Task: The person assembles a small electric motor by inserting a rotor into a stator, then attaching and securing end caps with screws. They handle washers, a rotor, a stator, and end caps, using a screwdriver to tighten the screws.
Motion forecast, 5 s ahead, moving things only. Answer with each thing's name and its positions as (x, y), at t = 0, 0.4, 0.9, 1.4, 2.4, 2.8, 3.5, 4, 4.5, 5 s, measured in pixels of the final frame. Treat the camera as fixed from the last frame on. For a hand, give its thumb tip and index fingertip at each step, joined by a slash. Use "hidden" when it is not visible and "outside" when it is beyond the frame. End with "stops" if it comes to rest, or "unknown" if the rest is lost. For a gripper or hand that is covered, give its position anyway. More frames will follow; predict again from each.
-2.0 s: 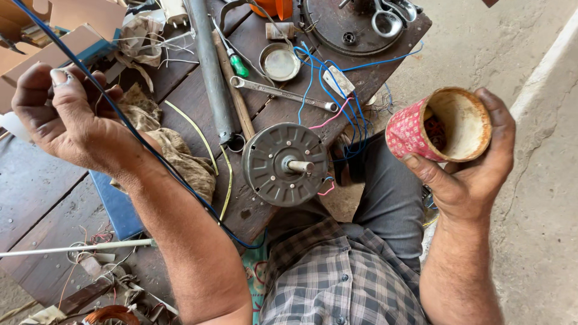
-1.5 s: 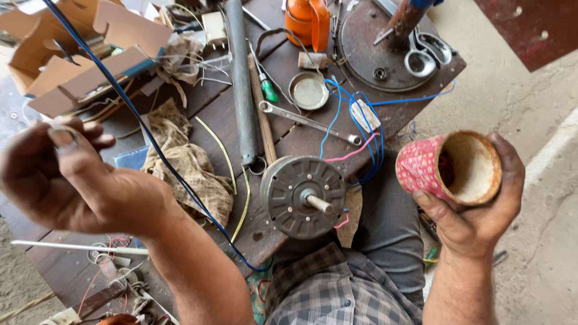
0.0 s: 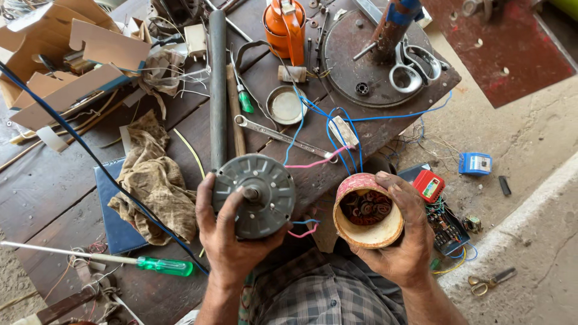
pink patterned tin can: (368, 212) (383, 235) (378, 269) (367, 256) (359, 265) (365, 265) (376, 262) (376, 260) (374, 260) (373, 267)
small dark red washer: hidden hidden hidden hidden hidden hidden hidden hidden (370, 259) (251, 264)
left hand: (287, 222)/(240, 187) (318, 295)/(294, 270) (357, 298)/(353, 240) (346, 284)/(342, 238) (335, 284)/(338, 248) (339, 281)/(344, 244) (355, 276)/(347, 251) (358, 266)/(350, 261) (363, 265)/(363, 254) (253, 274)/(250, 271)
right hand: (344, 235)/(395, 190) (357, 253)/(410, 215) (352, 286)/(406, 252) (371, 291)/(385, 239) (360, 303)/(380, 242) (365, 302)/(384, 240) (372, 294)/(402, 243) (363, 300)/(394, 247) (369, 293)/(397, 244) (368, 293)/(395, 248)

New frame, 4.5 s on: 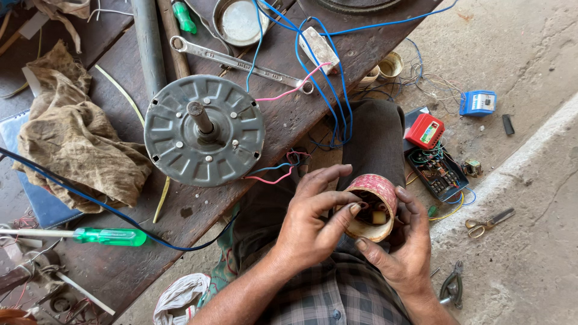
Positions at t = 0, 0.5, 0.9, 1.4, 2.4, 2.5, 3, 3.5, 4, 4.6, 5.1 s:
pink patterned tin can: (370, 208) (369, 216) (355, 212) (348, 218) (338, 213) (339, 212) (343, 213) (346, 213) (340, 222) (337, 226) (335, 222)
small dark red washer: (363, 205) (220, 210) (217, 205) (214, 199) stops
small dark red washer: hidden hidden hidden hidden hidden hidden hidden hidden (274, 227) (208, 200) (208, 200)
left hand: (354, 211)/(355, 199) (220, 222)/(213, 217) (217, 212)/(205, 199) (317, 259)/(310, 187) (315, 229)/(322, 193) (316, 230)/(322, 193) (321, 226)/(315, 205) (338, 221)/(337, 205) (260, 240)/(260, 229) (182, 219)/(173, 202) (314, 259)/(304, 198)
right hand: (362, 244)/(398, 189) (361, 244)/(396, 195) (355, 250)/(383, 190) (347, 260)/(375, 192) (363, 231)/(361, 193) (363, 232)/(362, 192) (361, 239)/(369, 192) (354, 244)/(363, 195) (361, 245)/(366, 199) (355, 246)/(362, 205) (362, 244)/(359, 199)

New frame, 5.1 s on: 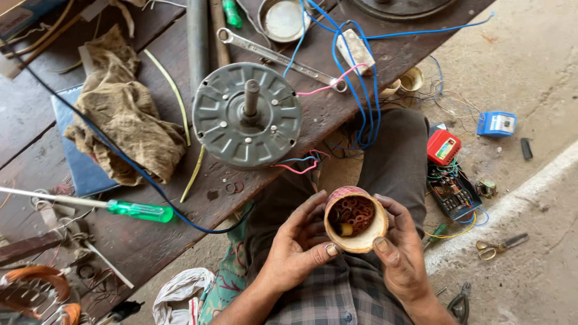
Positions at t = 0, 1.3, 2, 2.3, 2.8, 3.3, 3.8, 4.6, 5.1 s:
pink patterned tin can: (355, 218) (373, 209) (363, 210) (363, 210) (361, 210) (363, 210) (358, 215) (359, 213) (361, 210)
left hand: (334, 250)/(325, 194) (368, 223)/(366, 206) (351, 225)/(352, 213) (349, 231)/(344, 223) (345, 226)/(343, 209) (355, 228)/(355, 212) (232, 197)/(225, 189) (344, 223)/(339, 206) (345, 219)/(337, 207)
right hand: (381, 241)/(379, 199) (379, 241)/(393, 195) (380, 239)/(390, 193) (380, 239)/(389, 193) (374, 240)/(389, 193) (374, 244)/(390, 195) (376, 242)/(388, 198) (371, 242)/(382, 194) (364, 247)/(383, 197)

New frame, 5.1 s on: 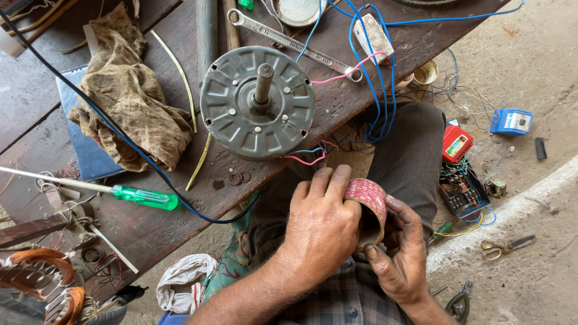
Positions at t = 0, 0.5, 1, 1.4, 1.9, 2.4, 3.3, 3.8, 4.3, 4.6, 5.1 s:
small dark metal washer: hidden (358, 218) (311, 204) (276, 194) (232, 181) stops
small dark metal washer: hidden hidden hidden hidden hidden hidden hidden hidden (332, 209) (304, 212) (277, 205)
left hand: (352, 218)/(344, 206) (349, 223)/(350, 212) (249, 209)/(242, 201) (232, 187)/(222, 185) (327, 234)/(318, 197) (340, 225)/(341, 205) (353, 215)/(344, 205) (358, 220)/(355, 203) (319, 210)/(323, 208) (295, 215)/(294, 213) (228, 190)/(223, 182)
right hand: (370, 248)/(391, 198) (383, 239)/(396, 192) (387, 244)/(398, 201) (379, 242)/(389, 195) (383, 241)/(388, 194) (373, 241)/(387, 193) (359, 248)/(386, 198) (373, 234)/(392, 194) (382, 233)/(396, 192) stops

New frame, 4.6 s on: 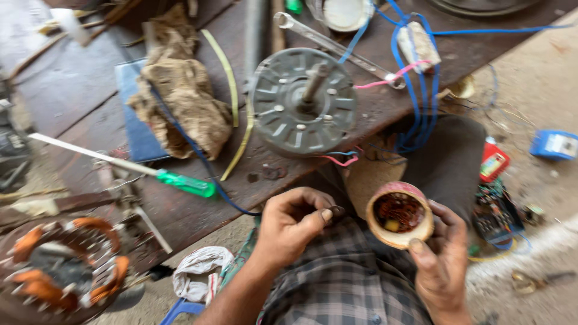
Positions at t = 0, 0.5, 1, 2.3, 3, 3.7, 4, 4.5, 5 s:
pink patterned tin can: (399, 215) (393, 212) (408, 211) (377, 214) (227, 202) (82, 124) (221, 14) (211, 34) (207, 40)
round metal tin lid: (347, 12) (347, 12) (347, 12) (347, 12) (337, 11) outside outside outside (200, 19)
small dark metal washer: (336, 211) (310, 201) (283, 190) stops
left hand: (329, 212)/(328, 210) (267, 181)/(263, 172) (390, 310)/(414, 295) (384, 253)/(358, 176) (253, 243)/(170, 179) (92, 138)/outside (225, 75)/outside (229, 66)/(134, 13) (242, 188)/(241, 166)
right hand: (418, 243)/(433, 203) (418, 239)/(422, 199) (429, 240)/(435, 200) (436, 246)/(449, 176) (343, 49)/(344, 34) (294, 39)/(282, 24) outside (236, 3)/outside (384, 14)/(391, 5)

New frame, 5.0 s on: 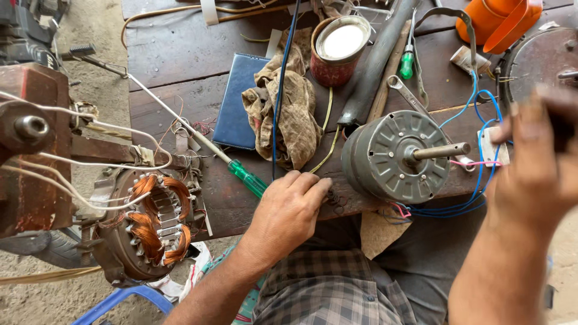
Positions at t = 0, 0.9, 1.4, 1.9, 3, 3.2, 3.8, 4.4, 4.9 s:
small dark red washer: (343, 204) (343, 204) (338, 204) (333, 204) hidden hidden (346, 220) (348, 227) hidden
left hand: (320, 200)/(329, 180) (314, 212)/(319, 187) (327, 214)/(335, 195) (321, 213)/(320, 200) (335, 217)/(337, 207) (333, 215)/(333, 208) (340, 223)/(340, 215) (347, 240)/(349, 225) (350, 259)/(344, 246)
right hand: (527, 111)/(532, 106) (338, 217)/(348, 197) (341, 217)/(346, 202) (340, 218)/(345, 203) (341, 219)/(354, 212) (341, 220)/(352, 209) (352, 231)/(357, 221) (350, 237)/(353, 223) (352, 245)/(355, 231)

